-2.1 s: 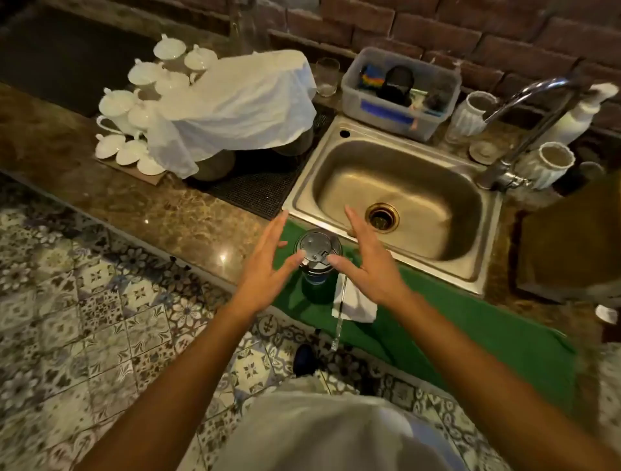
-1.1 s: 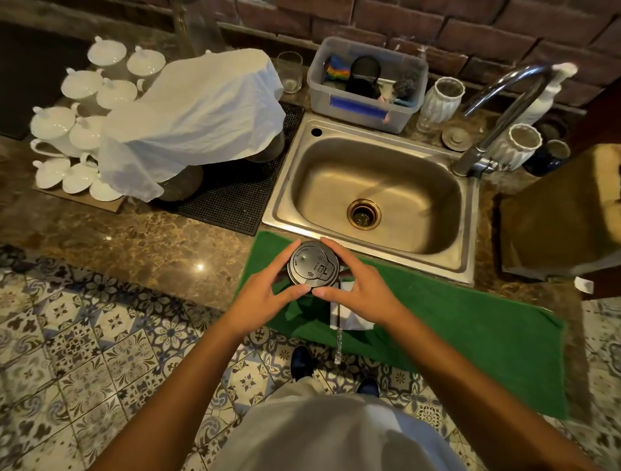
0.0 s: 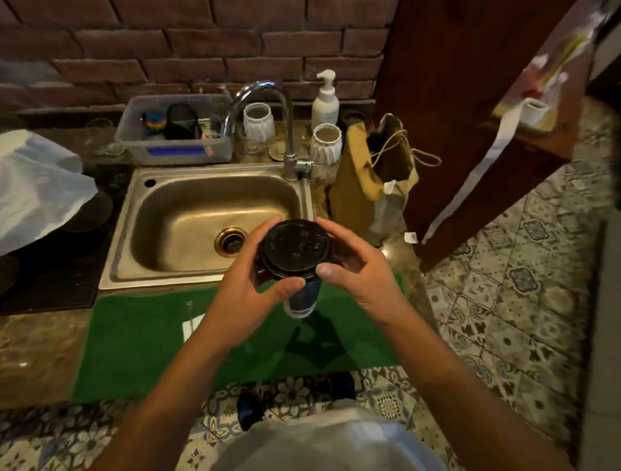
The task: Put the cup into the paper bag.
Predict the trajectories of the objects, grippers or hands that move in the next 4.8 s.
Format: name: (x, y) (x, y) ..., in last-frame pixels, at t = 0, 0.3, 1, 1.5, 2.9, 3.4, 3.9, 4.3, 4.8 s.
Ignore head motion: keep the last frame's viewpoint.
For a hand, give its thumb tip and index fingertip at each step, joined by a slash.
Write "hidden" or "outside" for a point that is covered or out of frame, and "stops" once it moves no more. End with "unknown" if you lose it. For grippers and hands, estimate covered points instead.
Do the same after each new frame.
blue paper cup with black lid: (298, 266) (380, 244) (353, 236) (332, 239) (507, 183) (515, 191) (495, 234) (441, 242) (398, 263)
brown paper bag: (374, 185) (374, 185) (367, 187) (399, 273) (441, 284) (411, 282) (408, 278) (398, 281) (394, 284)
left hand: (308, 279)/(284, 219) (391, 243)/(344, 202) (351, 226)/(308, 193) (325, 234)/(293, 198) (454, 249)/(403, 179) (385, 264)/(371, 214) (374, 261)/(363, 220) (367, 265)/(357, 227) (356, 270)/(344, 234)
right hand: (318, 268)/(321, 224) (389, 232)/(382, 199) (398, 186)/(393, 191) (410, 303)/(398, 302) (531, 171)/(528, 124) (550, 196)/(564, 151) (497, 247)/(488, 187) (423, 268)/(428, 204) (391, 291)/(384, 237)

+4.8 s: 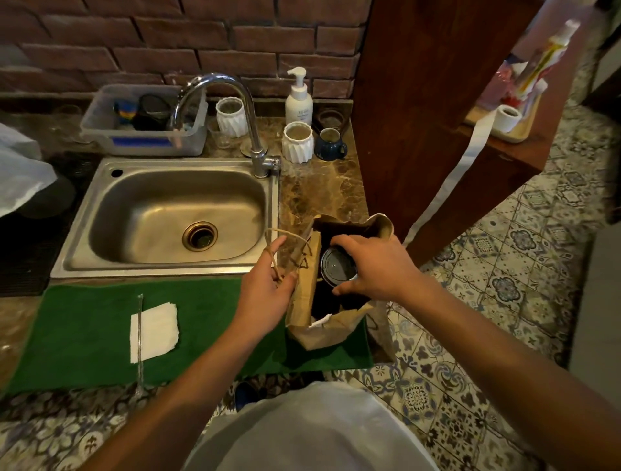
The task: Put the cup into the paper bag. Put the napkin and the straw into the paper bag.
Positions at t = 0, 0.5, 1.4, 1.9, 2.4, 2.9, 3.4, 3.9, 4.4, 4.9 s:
white paper napkin: (154, 332) (154, 332) (154, 332) (154, 332) (154, 332) (153, 331) (135, 313) (158, 248) (334, 206) (383, 232)
wrapped straw: (140, 345) (140, 345) (140, 345) (140, 345) (140, 345) (128, 331) (107, 315) (112, 261) (248, 238) (287, 230)
left hand: (295, 271)/(286, 233) (293, 271)/(280, 232) (304, 269)/(280, 230) (192, 286)/(171, 253) (119, 324)/(91, 309) (130, 349)/(127, 320) (106, 326)/(105, 313) (122, 263)/(115, 228) (259, 236)/(259, 207) (321, 267)/(292, 221)
right hand: (330, 294)/(331, 239) (327, 288)/(329, 235) (319, 232)/(325, 216) (194, 237)/(199, 218) (139, 319)/(158, 283) (155, 339)/(171, 304) (148, 303)/(152, 302) (184, 245)/(178, 237) (370, 208)/(372, 194) (411, 235)/(412, 225)

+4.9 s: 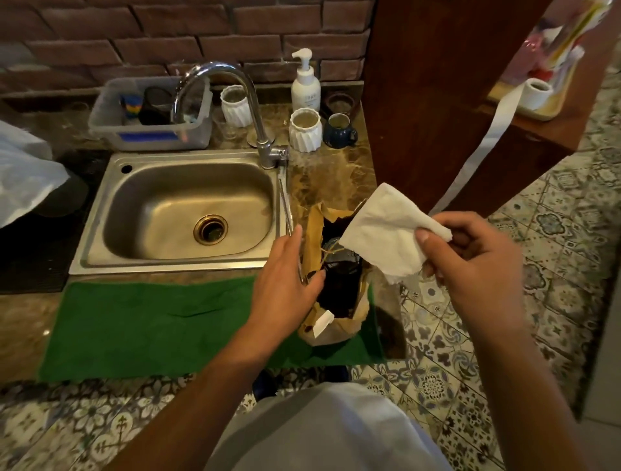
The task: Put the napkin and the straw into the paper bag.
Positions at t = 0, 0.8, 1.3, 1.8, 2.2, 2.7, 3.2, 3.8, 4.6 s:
white paper napkin: (390, 231) (335, 274) (334, 281) (336, 289) (335, 307) stops
wrapped straw: (290, 228) (270, 234) (264, 236) (265, 238) (271, 235) (272, 231) (283, 232) (370, 215) (349, 279)
left hand: (327, 266)/(296, 218) (297, 269)/(278, 231) (292, 272)/(272, 232) (291, 277)/(281, 234) (296, 277)/(280, 234) (298, 277)/(282, 232) (302, 279)/(293, 237) (306, 278)/(279, 237) (304, 273)/(284, 236)
right hand: (421, 234)/(422, 223) (347, 263)/(348, 254) (345, 268)/(341, 259) (343, 266)/(340, 261) (348, 285)/(337, 258) (336, 252)/(339, 233) (262, 198)/(283, 218) (388, 176)/(382, 171) (350, 253)/(354, 232)

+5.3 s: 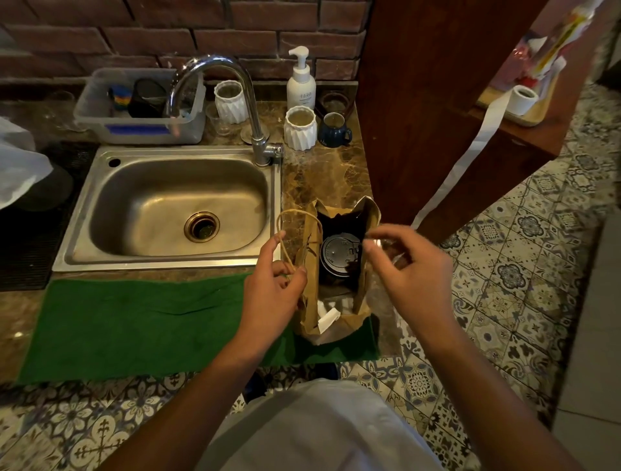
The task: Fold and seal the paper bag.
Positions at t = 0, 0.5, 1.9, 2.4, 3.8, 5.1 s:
brown paper bag: (337, 275) (330, 272) (307, 265) (298, 263) (296, 271) (299, 273)
left hand: (301, 267)/(281, 228) (311, 257)/(300, 222) (274, 263)/(246, 211) (258, 263)/(245, 215) (252, 246)/(250, 234) (283, 246)/(281, 244)
right hand: (368, 245)/(372, 232) (347, 266)/(349, 282) (361, 232)/(367, 228) (343, 232)/(338, 229) (338, 234)/(332, 224) (340, 229)/(333, 212)

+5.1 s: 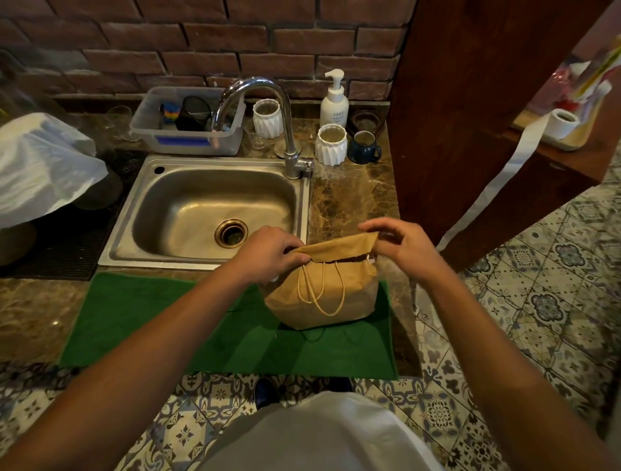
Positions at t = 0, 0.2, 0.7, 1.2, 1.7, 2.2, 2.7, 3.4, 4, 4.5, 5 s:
brown paper bag: (323, 283) (325, 290) (326, 290) (335, 285) (334, 287) (327, 281) (330, 288) (326, 292) (328, 281) (329, 277) (325, 251)
white sealing sticker: hidden hidden (407, 251) hidden hidden hidden hidden hidden (405, 247) (407, 228) (325, 245)
left hand: (310, 255)/(307, 253) (318, 259)/(316, 253) (315, 263)/(304, 272) (287, 262)/(278, 277) (298, 265)/(295, 271) (325, 255)/(322, 257) (332, 246)/(325, 249) (321, 258)/(311, 264) (314, 255)/(306, 265) (311, 252)/(301, 267) (305, 249)/(306, 258)
right hand: (366, 242)/(360, 225) (328, 254)/(328, 251) (324, 263)/(329, 259) (339, 252)/(344, 251) (337, 255)/(338, 253) (328, 255)/(330, 255) (341, 248)/(343, 252) (364, 250)/(365, 256) (403, 253)/(406, 262) (412, 228)/(410, 233) (324, 247)/(325, 249)

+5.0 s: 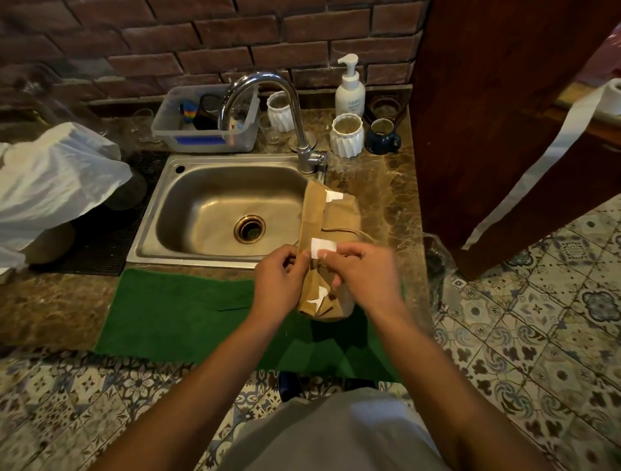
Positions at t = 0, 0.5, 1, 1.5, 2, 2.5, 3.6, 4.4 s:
brown paper bag: (328, 253) (335, 253) (334, 255) (327, 254) (327, 288) (339, 304) (335, 307) (337, 322)
white sealing sticker: (323, 249) (326, 260) (326, 259) (326, 262) (329, 276) (334, 284) (333, 290) (337, 289)
left hand: (307, 251)/(309, 260) (311, 259)/(317, 270) (321, 257)/(324, 262) (316, 257)/(320, 266) (327, 266)/(317, 274) (336, 288)/(318, 283) (336, 291)/(318, 290) (325, 283)/(318, 288)
right hand: (323, 250)/(326, 251) (326, 261)/(329, 262) (324, 258)/(327, 261) (324, 257)/(356, 273) (331, 261)/(338, 214) (339, 284)/(340, 279) (333, 298)/(340, 287) (350, 286)/(354, 282)

